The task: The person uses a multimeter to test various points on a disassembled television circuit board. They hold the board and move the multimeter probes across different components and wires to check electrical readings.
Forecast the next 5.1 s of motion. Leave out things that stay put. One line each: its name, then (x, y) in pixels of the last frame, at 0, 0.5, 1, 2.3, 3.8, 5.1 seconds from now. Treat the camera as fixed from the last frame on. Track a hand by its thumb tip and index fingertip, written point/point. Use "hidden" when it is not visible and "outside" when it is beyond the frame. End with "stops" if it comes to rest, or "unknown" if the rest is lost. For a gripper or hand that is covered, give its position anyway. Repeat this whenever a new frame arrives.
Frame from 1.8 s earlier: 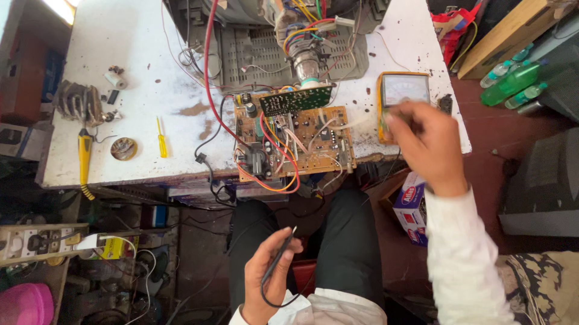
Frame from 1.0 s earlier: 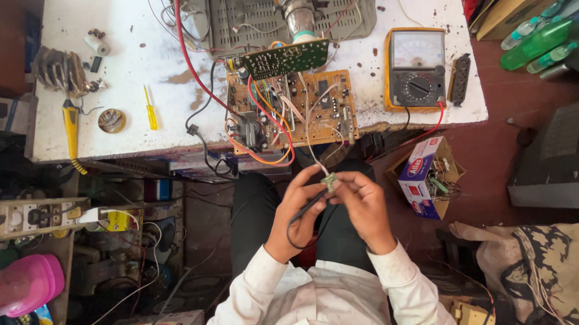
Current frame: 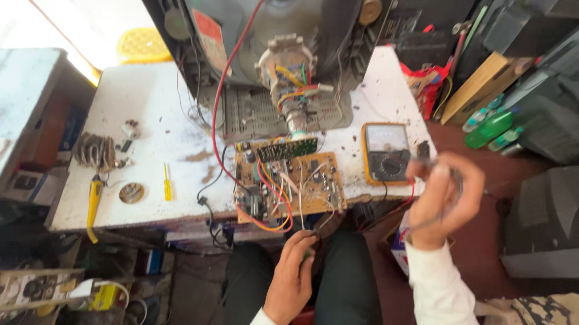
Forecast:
black multimeter probe: (436, 166) (347, 57) (341, 69) hidden hidden hidden
red multimeter probe: hidden hidden hidden hidden (343, 227) (355, 224)
small green circuit board: (307, 255) (298, 257) (316, 256) (323, 203) (325, 203) (336, 219)
left hand: (309, 260)/(313, 239) (301, 262)/(297, 251) (316, 266)/(316, 241) (325, 214)/(321, 194) (326, 212)/(323, 195) (332, 226)/(329, 210)
right hand: (438, 169)/(439, 160) (340, 52)/(342, 44) (334, 66)/(330, 58) (375, 282)/(379, 279) (334, 215)/(341, 215) (341, 214)/(344, 213)

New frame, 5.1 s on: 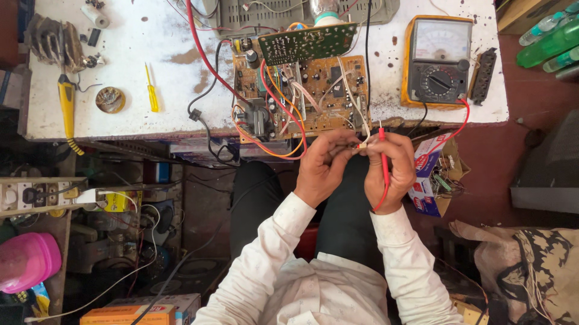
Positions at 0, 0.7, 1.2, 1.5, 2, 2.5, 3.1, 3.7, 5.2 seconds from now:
red multimeter probe: (384, 153) (386, 147) (378, 153) (373, 153) (361, 154) stops
small green circuit board: (358, 145) (348, 127) (350, 127) (349, 123) (348, 123) (347, 124) (341, 125) (338, 126) (344, 126)
left hand: (351, 151)/(349, 132) (351, 139)/(348, 113) (352, 138)/(351, 114) (348, 137)/(346, 113) (347, 136)/(343, 112) (346, 138)/(342, 114) (338, 137)/(336, 114) (334, 139)/(332, 117) (341, 139)/(339, 115)
right hand: (367, 140)/(371, 139) (381, 138)/(391, 124) (370, 144)/(376, 140) (362, 143)/(369, 140) (351, 144)/(360, 142) (348, 141)/(358, 143) (347, 147)/(358, 146) (344, 150)/(356, 149) (350, 148)/(359, 147)

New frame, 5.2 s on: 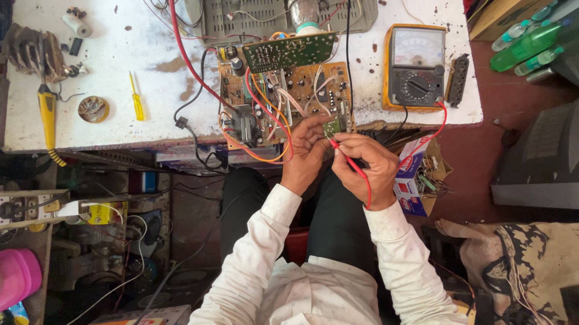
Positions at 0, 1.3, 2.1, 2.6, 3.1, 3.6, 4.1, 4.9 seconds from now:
red multimeter probe: (346, 157) (342, 157) (348, 158) (348, 157) (359, 147) (368, 145) (367, 145) (359, 150)
small green circuit board: (331, 128) (326, 128) (334, 127) (334, 128) (333, 128) (343, 134) (342, 136) (338, 128)
right hand: (337, 149)/(345, 148) (333, 151)/(343, 150) (339, 148)/(348, 149) (339, 148)/(348, 149) (349, 138)/(359, 138) (353, 136)/(357, 128) (354, 138)/(356, 129) (350, 141)/(357, 139)

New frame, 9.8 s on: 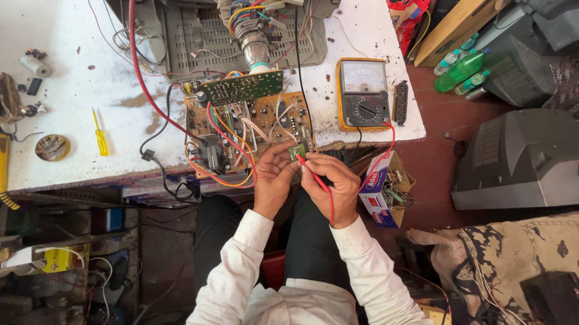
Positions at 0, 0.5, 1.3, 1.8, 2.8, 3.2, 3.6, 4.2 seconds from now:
red multimeter probe: (313, 174) (313, 174) (363, 175) (365, 205) hidden hidden (339, 100) (336, 89)
small green circuit board: (297, 152) (297, 153) (296, 152) (312, 157) hidden hidden hidden hidden
left hand: (299, 163)/(293, 143) (299, 163)/(294, 143) (299, 162)/(293, 143) (316, 170)/(308, 147) (302, 145)/(295, 129) (310, 127)/(299, 112) (303, 115)/(298, 85) (303, 122)/(302, 92)
right hand: (304, 167)/(310, 164) (303, 166)/(310, 163) (352, 169)/(358, 163) (355, 193)/(355, 185) (330, 132)/(322, 125) (311, 99)/(308, 93) (321, 89)/(317, 74) (307, 78)/(309, 71)

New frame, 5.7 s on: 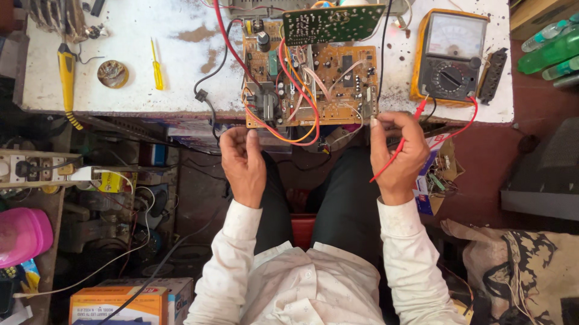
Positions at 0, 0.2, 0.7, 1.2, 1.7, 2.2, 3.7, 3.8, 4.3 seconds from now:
red multimeter probe: (412, 121) (408, 120) (392, 154) (383, 164) (381, 163) (375, 163) (319, 168) (319, 168) (325, 170)
large brown TV circuit board: (310, 84) (308, 86) (302, 102) stops
left hand: (252, 132)/(249, 134) (248, 128)/(248, 134) (238, 140)/(236, 146) (240, 148)/(243, 153) (309, 156)/(311, 162) (309, 156)/(313, 162) (309, 159)/(314, 158) (310, 159)/(314, 159) (306, 161)/(310, 158)
right hand: (377, 121)/(385, 116) (368, 119)/(379, 116) (354, 150)/(365, 150) (344, 164)/(355, 165) (343, 166)/(355, 165) (370, 165)/(374, 157) (311, 165)/(316, 161) stops

